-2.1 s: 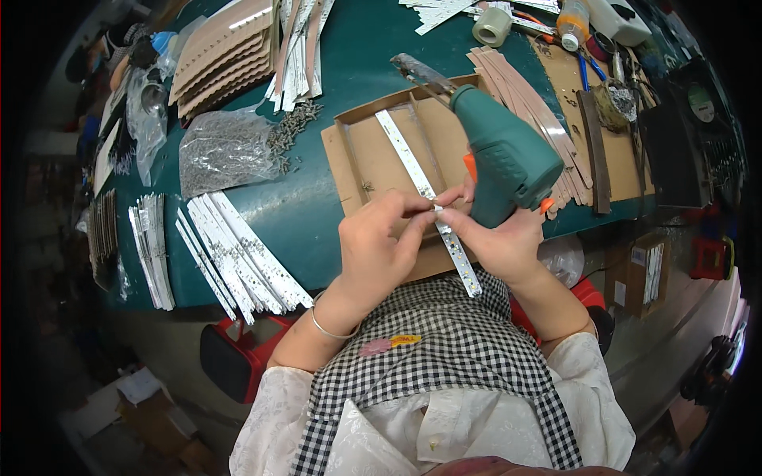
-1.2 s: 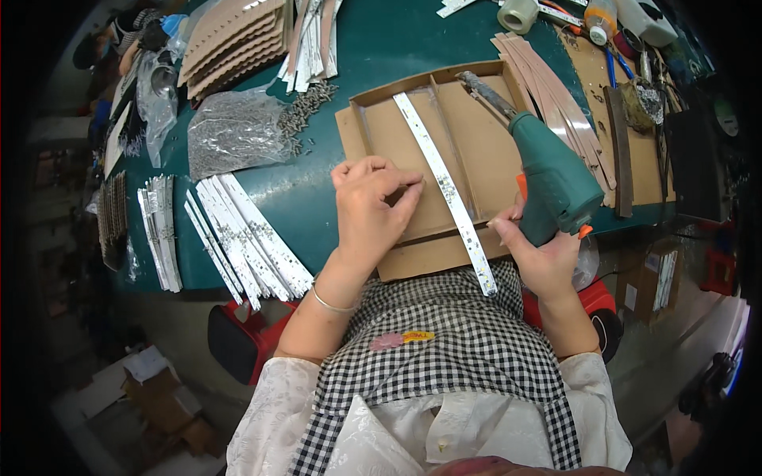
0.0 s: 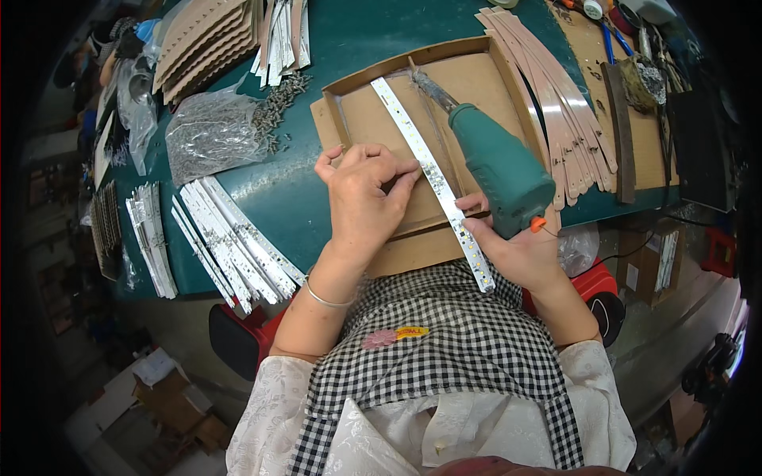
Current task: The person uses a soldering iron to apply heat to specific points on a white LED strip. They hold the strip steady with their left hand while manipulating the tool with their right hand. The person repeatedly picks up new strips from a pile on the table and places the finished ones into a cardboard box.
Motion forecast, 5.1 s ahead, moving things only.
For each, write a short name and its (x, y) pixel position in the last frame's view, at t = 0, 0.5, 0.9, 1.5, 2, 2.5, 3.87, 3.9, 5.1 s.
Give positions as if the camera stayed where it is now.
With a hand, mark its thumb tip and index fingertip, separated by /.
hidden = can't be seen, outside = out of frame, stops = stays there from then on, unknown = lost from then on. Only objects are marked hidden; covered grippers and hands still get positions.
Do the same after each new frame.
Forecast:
green soldering gun: (495, 159) (488, 162) (514, 166) (555, 184) (553, 192) (570, 212) (597, 207) (605, 206) (653, 199)
right hand: (465, 224)/(476, 194) (462, 225)/(476, 191) (475, 227)/(486, 198) (501, 253)/(519, 194) (507, 256)/(524, 200) (548, 280)/(562, 221) (566, 276)/(581, 209) (573, 275)/(584, 206) (608, 256)/(623, 193)

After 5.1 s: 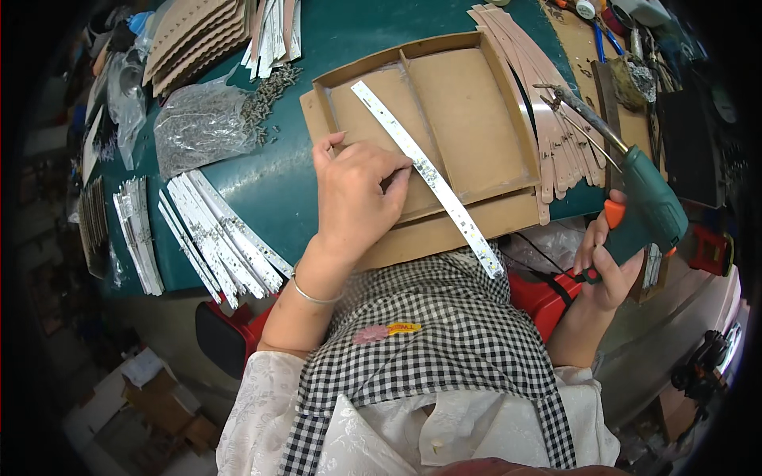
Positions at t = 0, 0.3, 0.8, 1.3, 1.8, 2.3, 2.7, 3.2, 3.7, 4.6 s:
green soldering gun: (643, 193) (645, 194) (648, 175) (577, 156) (583, 125) (644, 137) (631, 166) (537, 183) (561, 181) (533, 171)
white LED strip: (429, 174) (429, 173) (427, 171) (299, 183) (232, 225) (237, 222) (231, 222) (231, 222) (231, 222) hidden
white LED strip: hidden hidden hidden hidden hidden (545, 94) (521, 105) (434, 172) stops
left hand: (400, 169)/(405, 165) (389, 176)/(395, 168) (461, 255)/(482, 235) (355, 280)/(360, 263) (269, 277)/(276, 265) (264, 273)/(275, 256) (277, 249)/(276, 226) (368, 155)/(364, 147) (384, 160)/(379, 150) (408, 164)/(407, 155)
right hand: (598, 248)/(612, 188) (598, 246)/(614, 188) (585, 200)/(619, 166) (558, 155)/(584, 137) (577, 148)/(595, 123) (598, 158)/(621, 137) (565, 212)/(594, 167) (481, 236)/(504, 197) (497, 223)/(528, 186) (481, 226)/(503, 198)

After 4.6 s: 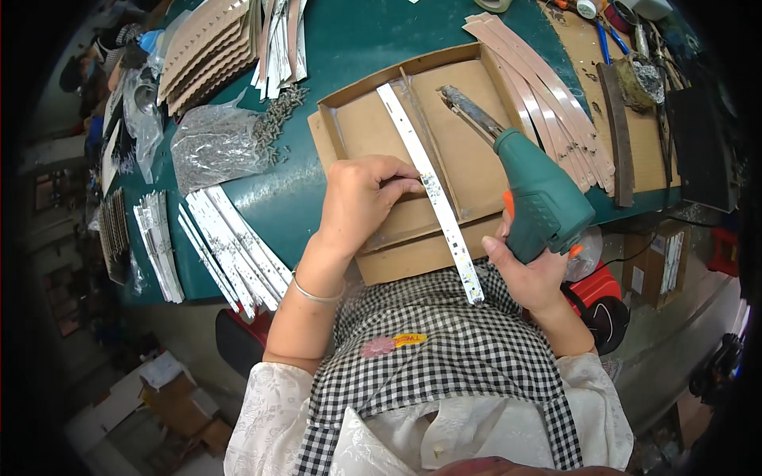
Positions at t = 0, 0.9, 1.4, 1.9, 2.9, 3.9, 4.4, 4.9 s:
green soldering gun: (536, 184) (519, 157) (524, 169) (517, 171) (573, 208) (565, 217) (578, 211) (568, 210)
left hand: (413, 181)/(411, 172) (446, 219)/(445, 213) (412, 183)/(411, 174) (411, 178)/(412, 170) (415, 181)/(415, 174) stops
right hand: (485, 241)/(506, 213) (457, 220)/(470, 202) (472, 217)/(483, 194) (476, 221)/(484, 199) (541, 270)/(555, 210) (536, 277)/(548, 235) (548, 276)/(563, 221) (543, 276)/(558, 221)

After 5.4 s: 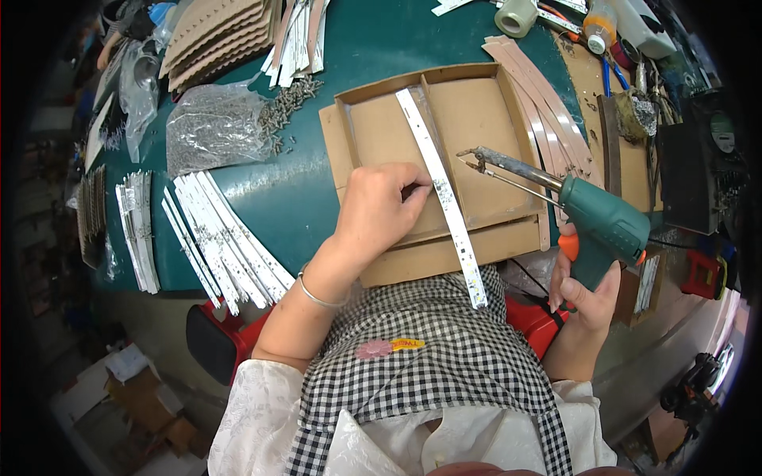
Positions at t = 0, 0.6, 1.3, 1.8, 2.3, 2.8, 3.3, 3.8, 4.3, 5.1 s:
green soldering gun: (598, 217) (642, 226) (602, 150) (581, 142) (596, 146) (612, 148) (594, 168) (644, 212) (549, 210) (570, 199)
white LED strip: (443, 190) (443, 190) (365, 191) (239, 234) (246, 234) (246, 234) hidden hidden hidden hidden
white LED strip: hidden hidden hidden hidden hidden hidden hidden (542, 154) (450, 195) (443, 194)
left hand: (423, 188)/(424, 181) (410, 215)/(423, 197) (400, 296)/(413, 278) (263, 277)/(274, 269) (256, 280)/(262, 261) (288, 153)/(284, 142) (297, 152)/(293, 143) (372, 163)/(372, 160) (384, 174)/(382, 173) (384, 177)/(396, 164)
right hand: (564, 282)/(572, 224) (594, 277)/(611, 217) (586, 177)/(615, 154) (579, 170)/(601, 143) (590, 171)/(611, 146) (589, 181)/(609, 168) (575, 199)/(605, 172) (576, 237)/(611, 201) (493, 256)/(525, 218) (518, 237)/(547, 201)

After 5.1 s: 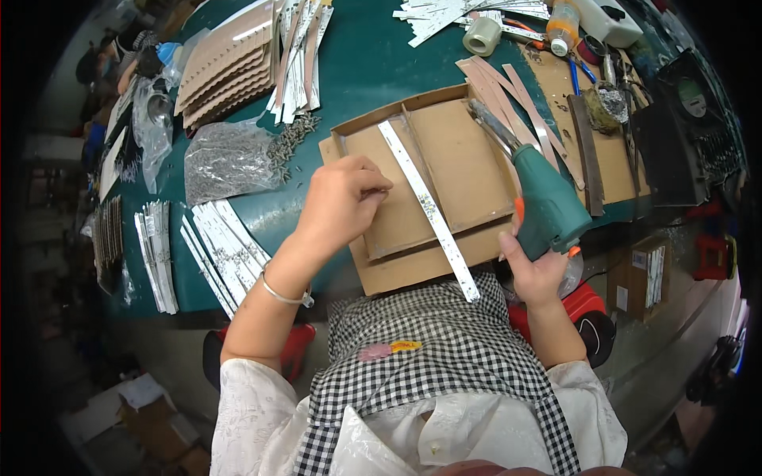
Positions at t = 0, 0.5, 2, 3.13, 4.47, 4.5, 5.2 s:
green soldering gun: (544, 194) (490, 167) (504, 147) (491, 165) (498, 186) (495, 186) (482, 190)
left hand: (377, 195)/(386, 183) (418, 234)/(408, 220) (425, 224)/(423, 210) (405, 220)/(404, 213) (406, 204)/(412, 195) (406, 204)/(412, 194) (410, 205)/(417, 197)
right hand: (501, 235)/(523, 199) (447, 226)/(454, 199) (447, 221)/(472, 156) (450, 227)/(461, 213) (464, 238)/(472, 224) (462, 239)/(470, 224) (454, 241)/(461, 218)

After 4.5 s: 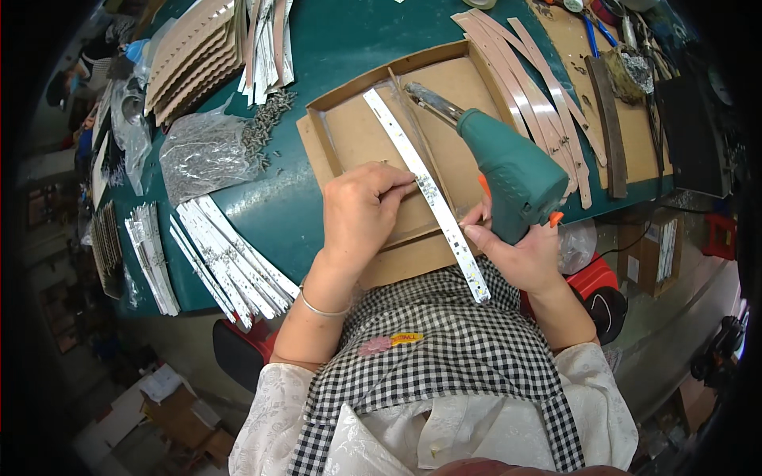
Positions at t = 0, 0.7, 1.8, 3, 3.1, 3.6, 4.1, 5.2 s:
green soldering gun: (506, 164) (490, 167) (562, 214) (625, 188) (637, 187) (578, 180) (593, 170) (525, 205)
white LED strip: (427, 188) (431, 189) (431, 188) (431, 188) (431, 188) (431, 188) (427, 181) (236, 257)
white LED strip: hidden hidden hidden hidden hidden hidden (535, 112) (422, 182)
left hand: (401, 185)/(407, 175) (405, 186)/(414, 177) (409, 184)/(411, 176) (412, 183)/(412, 176) (410, 184)/(410, 175) (441, 258)/(455, 239) (459, 269)/(459, 260) (280, 297)/(281, 279)
right hand: (468, 227)/(477, 210) (458, 228)/(465, 201) (545, 281)/(552, 220) (601, 264)/(593, 191) (596, 255)/(605, 185) (544, 212)/(575, 182) (567, 196)/(581, 183) (473, 247)/(490, 221)

